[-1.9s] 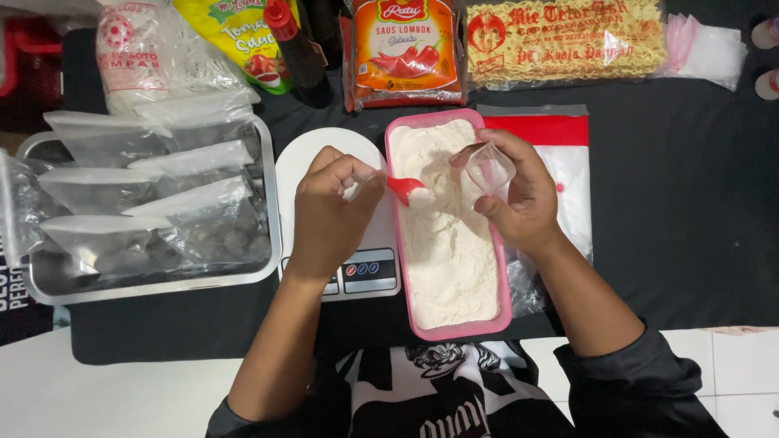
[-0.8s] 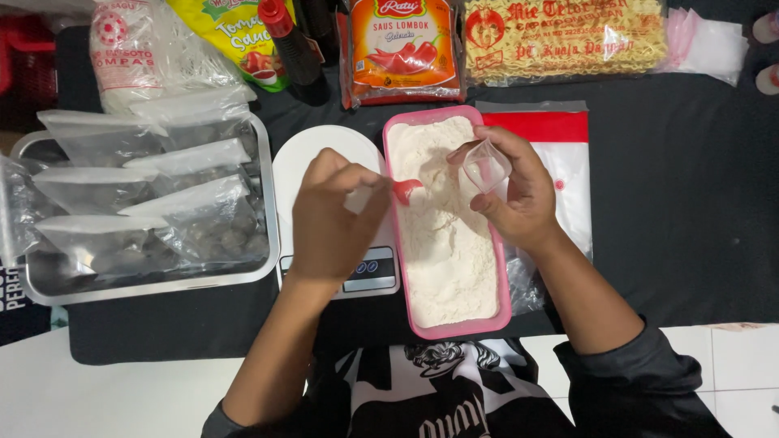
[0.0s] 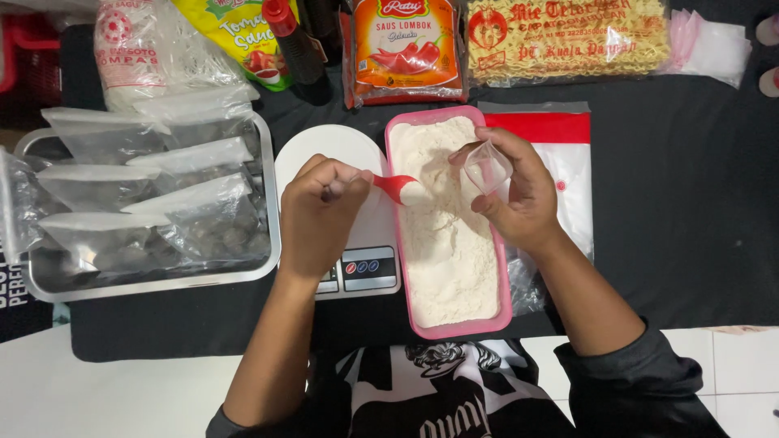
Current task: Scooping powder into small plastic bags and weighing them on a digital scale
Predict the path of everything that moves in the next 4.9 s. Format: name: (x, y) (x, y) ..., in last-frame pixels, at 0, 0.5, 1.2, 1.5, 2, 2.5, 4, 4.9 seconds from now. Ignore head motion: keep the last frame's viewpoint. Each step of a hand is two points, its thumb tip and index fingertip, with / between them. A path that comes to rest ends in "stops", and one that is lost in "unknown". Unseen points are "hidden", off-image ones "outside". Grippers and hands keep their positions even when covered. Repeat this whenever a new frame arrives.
small red measuring spoon: (388, 184) (386, 181) (460, 160) (464, 158) (473, 154) (484, 148) (395, 182) (387, 182)
small clear zip bag: (486, 175) (484, 175) (476, 172) (484, 172) (504, 169) (500, 169) (487, 166) (490, 163)
left hand: (363, 176)/(363, 193) (359, 170)/(362, 186) (445, 154)/(436, 166) (456, 154)/(456, 165) (485, 159)/(472, 167) (465, 144)/(462, 143) (373, 179)/(373, 187) (359, 174)/(365, 187)
right hand: (475, 204)/(482, 130) (471, 204)/(480, 130) (460, 206)/(475, 138) (476, 199)/(474, 136) (506, 189)/(482, 129) (532, 175)/(497, 124) (485, 197)/(483, 125) (494, 194)/(483, 124)

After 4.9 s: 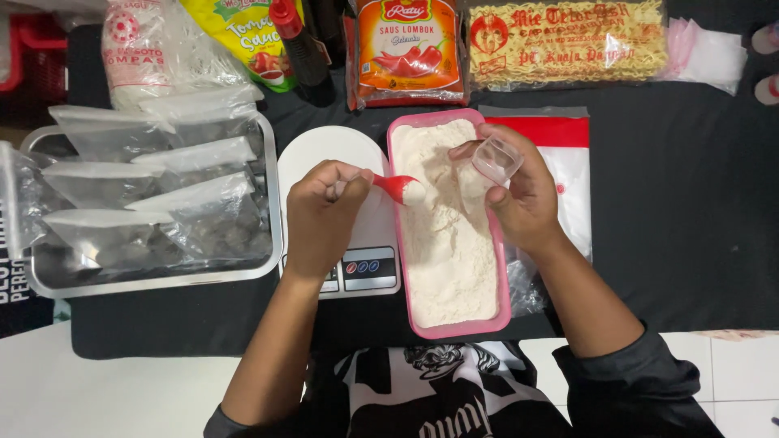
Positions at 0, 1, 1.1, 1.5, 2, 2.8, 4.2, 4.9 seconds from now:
small red measuring spoon: (388, 184) (465, 180) (473, 178) (505, 174) (489, 170) (456, 160) (396, 183) (389, 185)
small clear zip bag: (491, 165) (474, 180) (482, 182) (500, 175) (503, 175) (489, 174) (487, 170) (485, 170)
left hand: (361, 175)/(367, 188) (459, 171)/(459, 177) (475, 177)/(455, 188) (490, 160)/(470, 177) (497, 156)/(474, 166) (432, 162)/(438, 157) (376, 181)/(374, 193) (365, 180)/(370, 191)
right hand: (494, 196)/(483, 127) (464, 208)/(468, 142) (477, 205)/(465, 141) (504, 195)/(474, 147) (520, 189)/(489, 146) (520, 180)/(489, 131) (496, 197)/(495, 130) (485, 201)/(485, 128)

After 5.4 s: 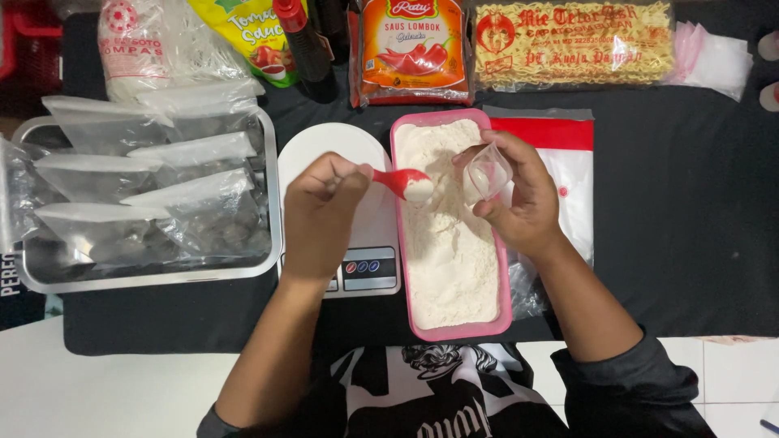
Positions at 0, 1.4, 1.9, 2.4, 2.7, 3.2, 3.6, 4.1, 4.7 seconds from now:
small red measuring spoon: (391, 179) hidden hidden (481, 126) (403, 157) (420, 182) (426, 188) (409, 183) (420, 193)
small clear zip bag: (486, 176) (514, 174) (518, 175) (500, 171) (504, 168) (505, 168) (505, 169) (502, 170) (497, 168)
left hand: (362, 168)/(367, 187) (488, 161)/(483, 178) (465, 162)/(489, 175) (453, 120)/(460, 126) (375, 149)/(378, 158) (407, 178)/(408, 179) (415, 182)/(412, 181) (398, 182)/(401, 182) (402, 184)/(405, 183)
right hand: (479, 211)/(489, 133) (511, 195)/(497, 165) (499, 196)/(501, 145) (525, 181)/(511, 127) (548, 174)/(511, 122) (558, 175)/(514, 117) (544, 185)/(508, 123) (523, 190)/(499, 128) (511, 192)/(498, 129)

